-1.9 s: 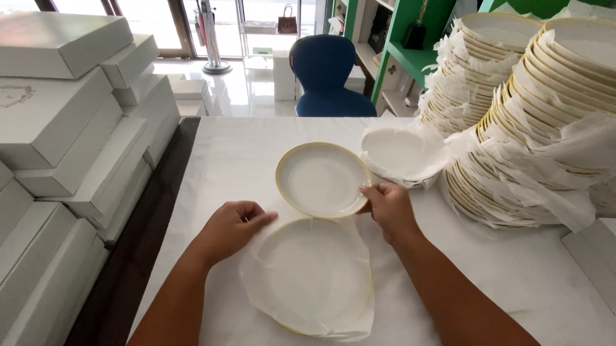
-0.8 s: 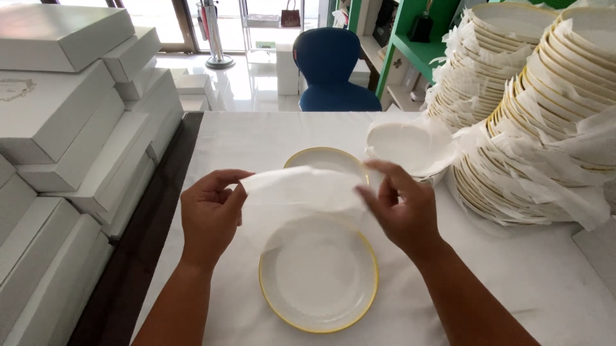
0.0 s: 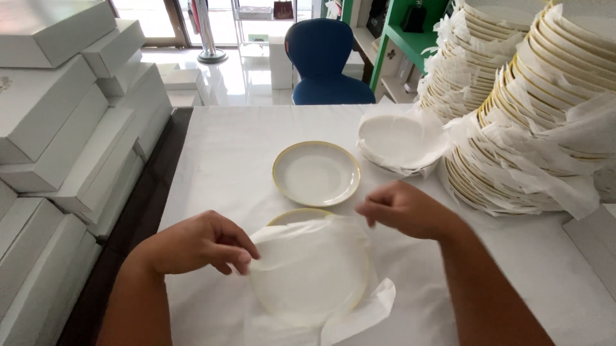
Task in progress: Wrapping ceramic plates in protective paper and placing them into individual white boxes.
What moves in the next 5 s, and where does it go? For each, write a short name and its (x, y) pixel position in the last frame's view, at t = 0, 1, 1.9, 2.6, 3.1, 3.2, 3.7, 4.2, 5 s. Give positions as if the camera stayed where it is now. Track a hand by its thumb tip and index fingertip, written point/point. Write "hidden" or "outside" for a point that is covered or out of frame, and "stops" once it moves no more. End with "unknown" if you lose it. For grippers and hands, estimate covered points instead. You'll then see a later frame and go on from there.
yellow-rimmed white plate: (316, 173) (316, 173) (332, 152) (307, 248) (311, 264) stops
white wrapping paper sheet: (313, 279) (310, 273) (312, 267) (312, 303) (303, 330) (303, 330) (313, 325) hidden hidden
left hand: (252, 263)/(257, 259) (250, 227)/(252, 231) (255, 225)/(257, 231) (257, 225)/(259, 231) (261, 223)/(262, 231) (260, 218)/(263, 227) (273, 227)/(268, 232) (244, 194)/(238, 194) (247, 189)/(239, 176)
right hand: (358, 213)/(369, 231) (350, 196)/(359, 209) (388, 161)/(383, 156) (348, 209)/(339, 205) (346, 223)/(343, 217) (344, 224)/(343, 217) (336, 210)/(340, 225) (43, 310)/(23, 238) outside

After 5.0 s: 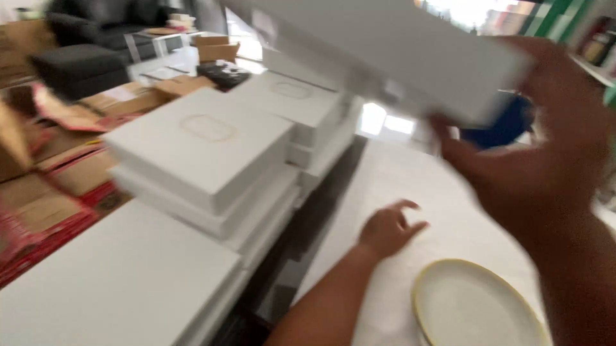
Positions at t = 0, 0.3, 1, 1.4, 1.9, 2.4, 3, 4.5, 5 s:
white box with gold emblem: (385, 53) (498, 153) (424, 229) (429, 236) (432, 235) (435, 233) (437, 239) (421, 219) (426, 224)
left hand: (424, 225)/(415, 210) (417, 206)/(388, 172) (456, 234)/(428, 204) (466, 254)/(437, 210) (484, 262)/(452, 212) (468, 233)/(469, 231) (466, 225)/(468, 233) (430, 202)/(432, 220) (451, 228)/(434, 208)
right hand: (434, 116)/(483, 58) (569, 212)/(605, 181) (514, 259)/(538, 231) (508, 268)/(536, 243) (508, 270)/(514, 246) (519, 265)/(533, 243) (540, 250)/(536, 254) (561, 245)/(563, 222) (571, 239)/(554, 236)

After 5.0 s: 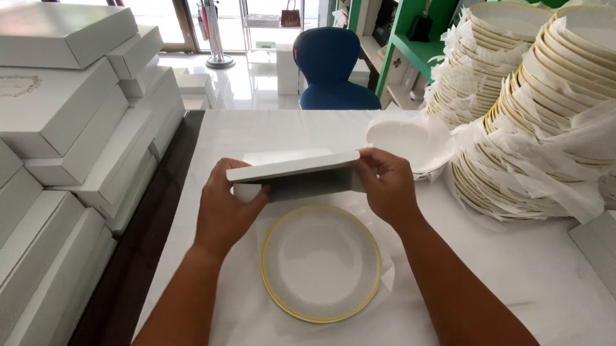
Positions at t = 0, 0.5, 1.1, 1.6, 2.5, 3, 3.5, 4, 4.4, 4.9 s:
yellow-rimmed white plate: (321, 263) (321, 263) (321, 263) (323, 265) (352, 235) (371, 228) hidden hidden hidden (322, 196)
yellow-rimmed white plate: (321, 267) (321, 267) (321, 267) (323, 269) (352, 242) hidden hidden hidden hidden (322, 204)
white wrapping paper sheet: (387, 277) (387, 277) (387, 277) (382, 302) (359, 277) hidden hidden hidden hidden (329, 202)
white box with gold emblem: (296, 175) (308, 178) (291, 164) (293, 168) (327, 182) (332, 192) (336, 202) (331, 207) (332, 211) (329, 194)
left hand: (267, 187)/(246, 173) (242, 187)/(260, 199) (256, 200)/(279, 175) (260, 206)/(283, 183) (295, 228)/(308, 231) (329, 264)/(334, 254) (300, 193)/(282, 167) (290, 200)/(288, 179) (287, 243)/(296, 197) (271, 196)/(277, 179)
right hand: (356, 156)/(347, 157) (372, 147)/(363, 151) (372, 206)/(392, 220) (371, 271)/(358, 269) (396, 213)/(384, 218) (391, 201)/(385, 201) (376, 216)/(369, 222) (375, 237)/(373, 254) (396, 198)/(396, 211) (399, 193)/(388, 199)

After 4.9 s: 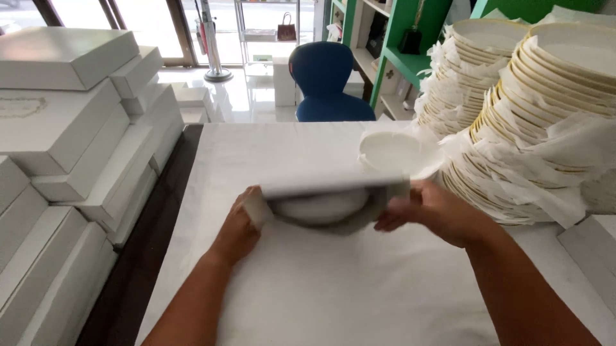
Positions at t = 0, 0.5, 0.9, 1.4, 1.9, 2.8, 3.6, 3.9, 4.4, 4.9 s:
yellow-rimmed white plate: (316, 206) (302, 164) (304, 173) (311, 189) hidden hidden hidden hidden hidden hidden
yellow-rimmed white plate: (316, 213) (302, 170) (304, 179) (311, 197) hidden hidden hidden hidden hidden hidden
white wrapping paper sheet: (322, 211) (307, 149) (307, 159) (313, 173) hidden hidden hidden hidden hidden hidden
white box with gold emblem: (322, 204) (300, 189) (303, 195) (307, 209) (309, 211) (303, 212) (302, 214) (299, 213) (297, 213) (291, 213)
left hand: (267, 207)/(273, 190) (278, 197)/(264, 191) (265, 204)/(251, 179) (256, 209)/(248, 189) (240, 199)/(249, 182) (283, 209)/(253, 184) (280, 206)/(262, 191) (270, 205)/(250, 192) (239, 192)/(249, 190) (254, 207)/(247, 193)
right hand: (387, 201)/(378, 207) (333, 182)/(370, 145) (342, 188)/(356, 159) (359, 198)/(390, 144) (377, 183)/(372, 176) (350, 198)/(358, 176) (333, 199)/(337, 189) (334, 197)/(333, 185) (335, 194)/(331, 182) (290, 205)/(293, 187)

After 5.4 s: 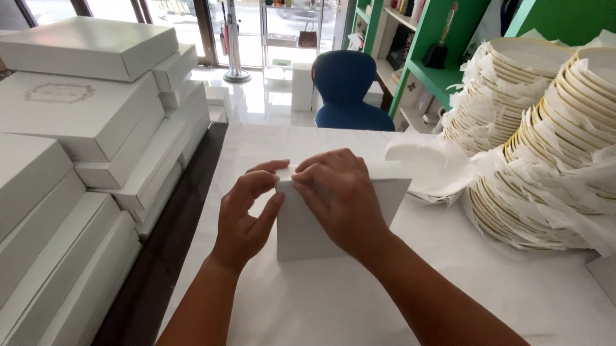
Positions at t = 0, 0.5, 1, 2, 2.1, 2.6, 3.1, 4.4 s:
white box with gold emblem: (325, 211) (325, 212) (335, 215) (367, 316) (397, 320) outside outside outside
left hand: (278, 194)/(278, 182) (279, 197)/(279, 188) (290, 202)/(295, 188) outside/(345, 345) outside/(368, 344) (339, 294)/(352, 269) (317, 266)/(326, 254) (318, 284)/(326, 250)
right hand: (295, 181)/(295, 184) (294, 189)/(297, 193) (391, 186)/(393, 187) outside/(433, 324) outside/(485, 328) outside outside outside

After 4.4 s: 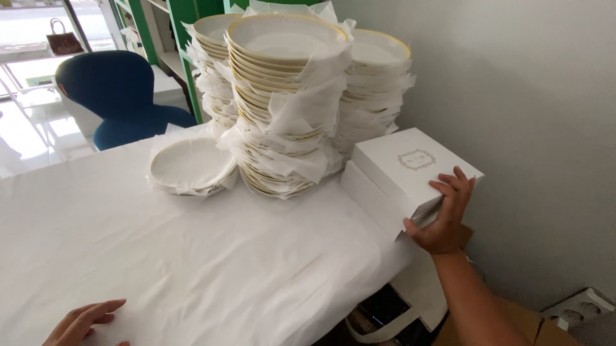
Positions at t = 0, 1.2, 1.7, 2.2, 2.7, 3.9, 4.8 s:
white box with gold emblem: (412, 171) (358, 175) stops
plate covered with white paper: (193, 161) (193, 161) (201, 157) (191, 160) (199, 157) (190, 159) (102, 142)
left hand: (126, 344)/(123, 300) (60, 288)/(69, 275) (55, 293)/(70, 279) (58, 296)/(66, 276) (55, 297)/(63, 277) (59, 295)/(67, 276) outside/(73, 246)
right hand: (405, 217)/(432, 185) (176, 193)/(176, 186) (165, 182)/(179, 185) (170, 189)/(185, 187) (164, 175)/(175, 178) (170, 177)/(178, 176) (105, 143)/(124, 148)

